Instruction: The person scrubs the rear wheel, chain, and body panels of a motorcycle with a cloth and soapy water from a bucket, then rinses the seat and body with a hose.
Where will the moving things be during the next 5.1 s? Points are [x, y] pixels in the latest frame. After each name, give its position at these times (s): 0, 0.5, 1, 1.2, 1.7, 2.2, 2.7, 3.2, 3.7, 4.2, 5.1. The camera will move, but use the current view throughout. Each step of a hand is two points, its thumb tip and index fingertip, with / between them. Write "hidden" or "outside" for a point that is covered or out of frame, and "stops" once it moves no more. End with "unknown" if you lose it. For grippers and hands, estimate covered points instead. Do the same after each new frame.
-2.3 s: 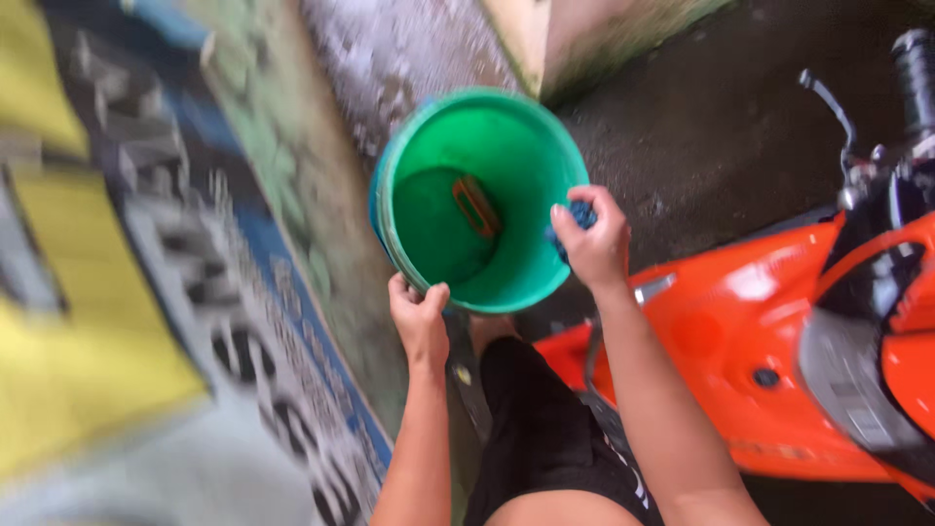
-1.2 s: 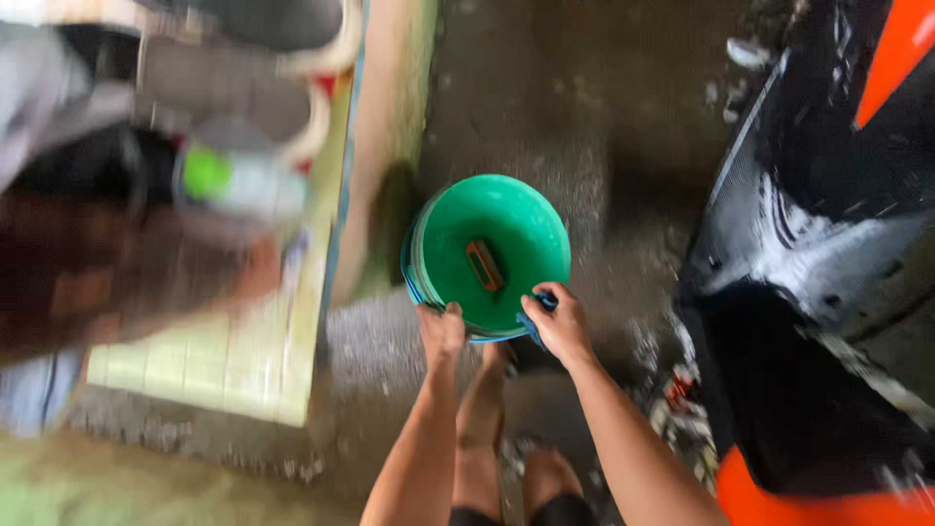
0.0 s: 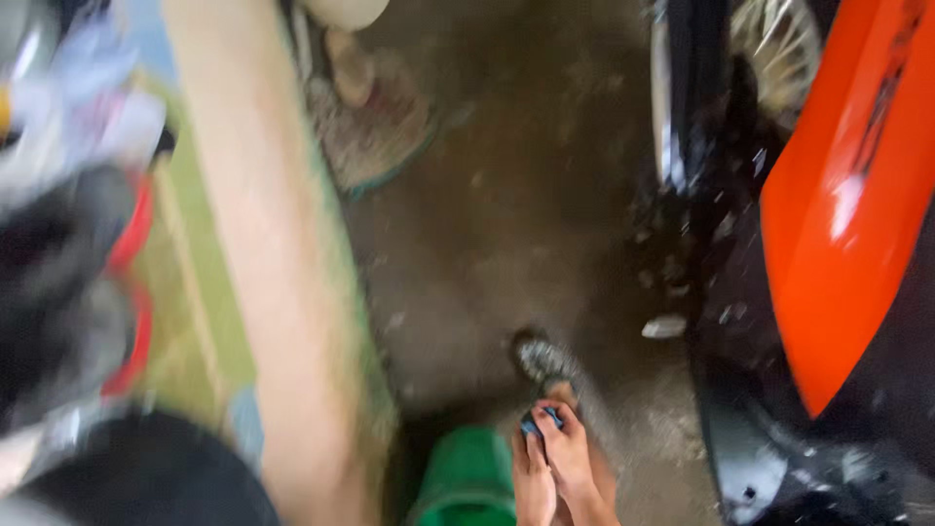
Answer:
blue cloth: [539, 421] [527, 260] [545, 112] [602, 67] [718, 46] [865, 1] outside outside outside outside outside
left hand: [530, 429]/[532, 414] [508, 250]/[517, 261] [526, 108]/[535, 110] [586, 57]/[589, 59] outside outside outside outside outside outside outside
right hand: [539, 409]/[539, 404] [525, 252]/[521, 263] [546, 103]/[547, 122] [603, 52]/[601, 61] [731, 26]/[723, 34] outside/[871, 1] outside outside outside outside outside

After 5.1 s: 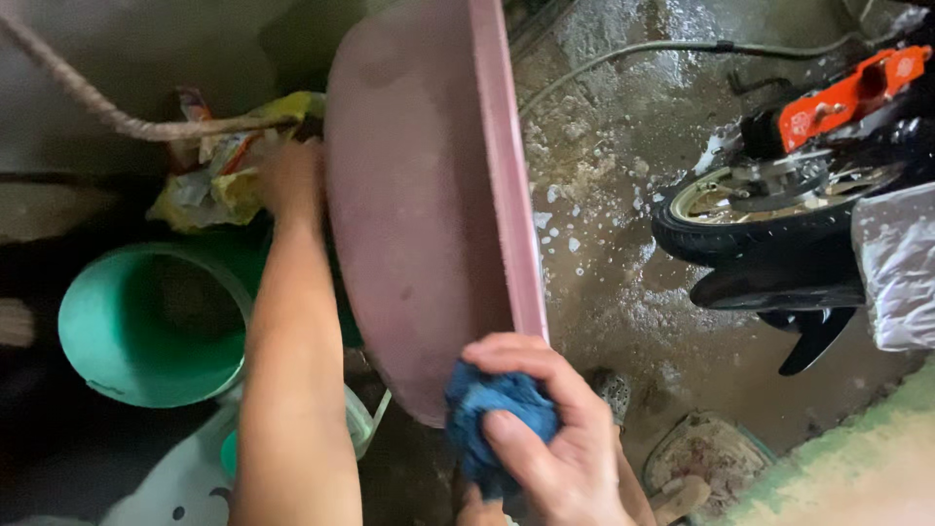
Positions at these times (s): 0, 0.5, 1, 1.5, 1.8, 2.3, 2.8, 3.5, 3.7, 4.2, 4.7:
blue cloth: [497, 416] [646, 386] [614, 396] [632, 389] [671, 382] [582, 327] [602, 352] [579, 470] [604, 458] [807, 517] outside
grey-white water hose: [643, 48] [643, 48] [643, 48] [643, 48] [613, 278] [591, 298] [588, 381] hidden hidden outside outside
left hand: [311, 146]/[305, 169] [406, 262]/[405, 269] [479, 306]/[478, 306] [497, 321]/[501, 316] [570, 316]/[576, 312] [547, 372]/[542, 356] [333, 374]/[301, 367] [322, 422]/[287, 424] [314, 461]/[270, 452] outside/[428, 500] [269, 436]/[205, 418]
right hand: [493, 422]/[487, 369] [655, 371]/[650, 349] [611, 381]/[613, 372] [631, 374]/[629, 359] [666, 356]/[669, 356] [605, 307]/[592, 310] [617, 329]/[605, 332] [572, 414]/[570, 435] [613, 399]/[596, 431] [869, 427]/[791, 460] outside

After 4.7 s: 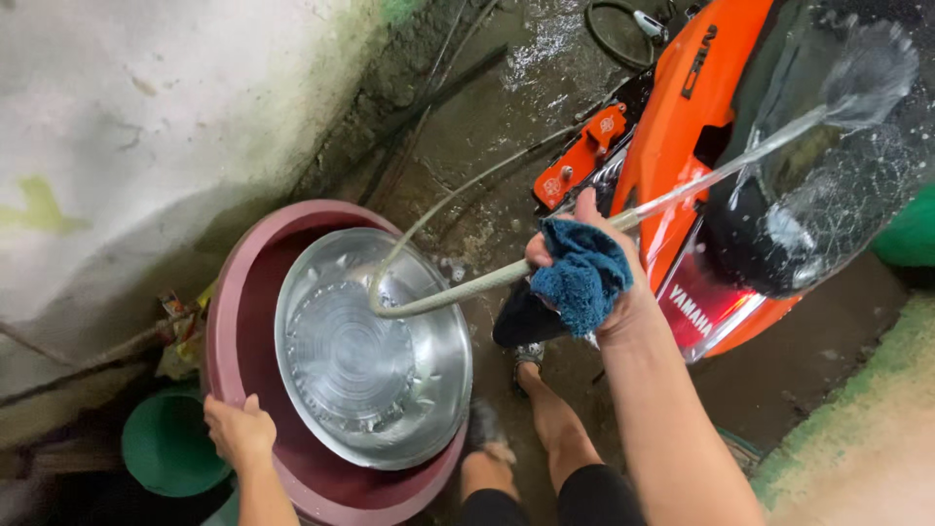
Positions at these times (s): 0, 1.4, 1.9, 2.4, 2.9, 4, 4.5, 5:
blue cloth: [580, 275] [609, 44] [553, 110] outside outside [830, 34] outside [909, 192]
grey-white water hose: [475, 286] outside outside outside outside outside [798, 45] [803, 59]
left hand: [257, 396]/[212, 396] [549, 16]/[539, 34] outside outside [616, 33]/[634, 30] outside outside outside/[846, 11]
right hand: [594, 195]/[555, 240] [634, 15]/[618, 25] [553, 80]/[554, 79] outside outside [851, 43]/[850, 44] [930, 113]/outside [852, 129]/[878, 154]

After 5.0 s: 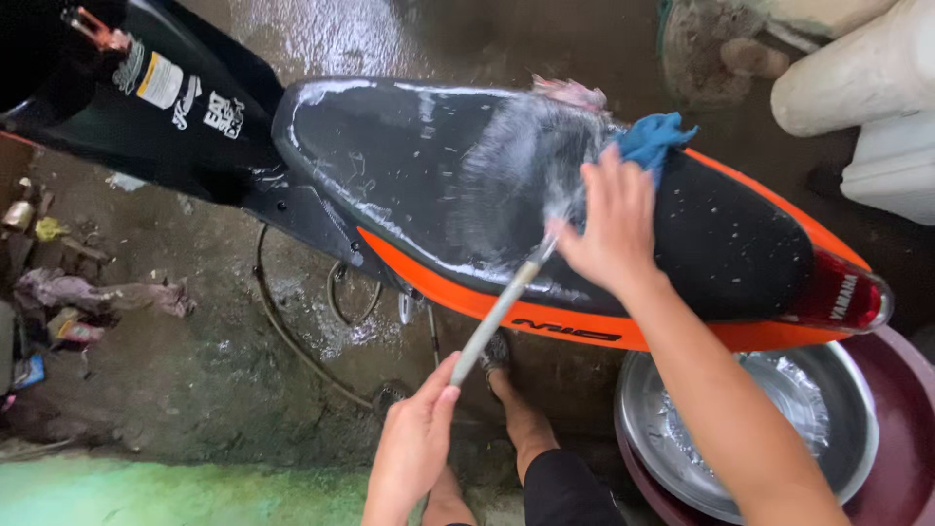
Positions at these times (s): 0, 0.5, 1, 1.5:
blue cloth: [652, 143] [569, 227] [512, 313] [496, 329]
grey-white water hose: [486, 330] [536, 305] [518, 258] [482, 300]
left hand: [455, 384]/[458, 352] [503, 345]/[506, 316] [496, 308]/[499, 296] [491, 246]/[489, 253]
right hand: [559, 234]/[589, 192] [562, 257]/[586, 225] [508, 260]/[532, 248] [489, 287]/[513, 241]

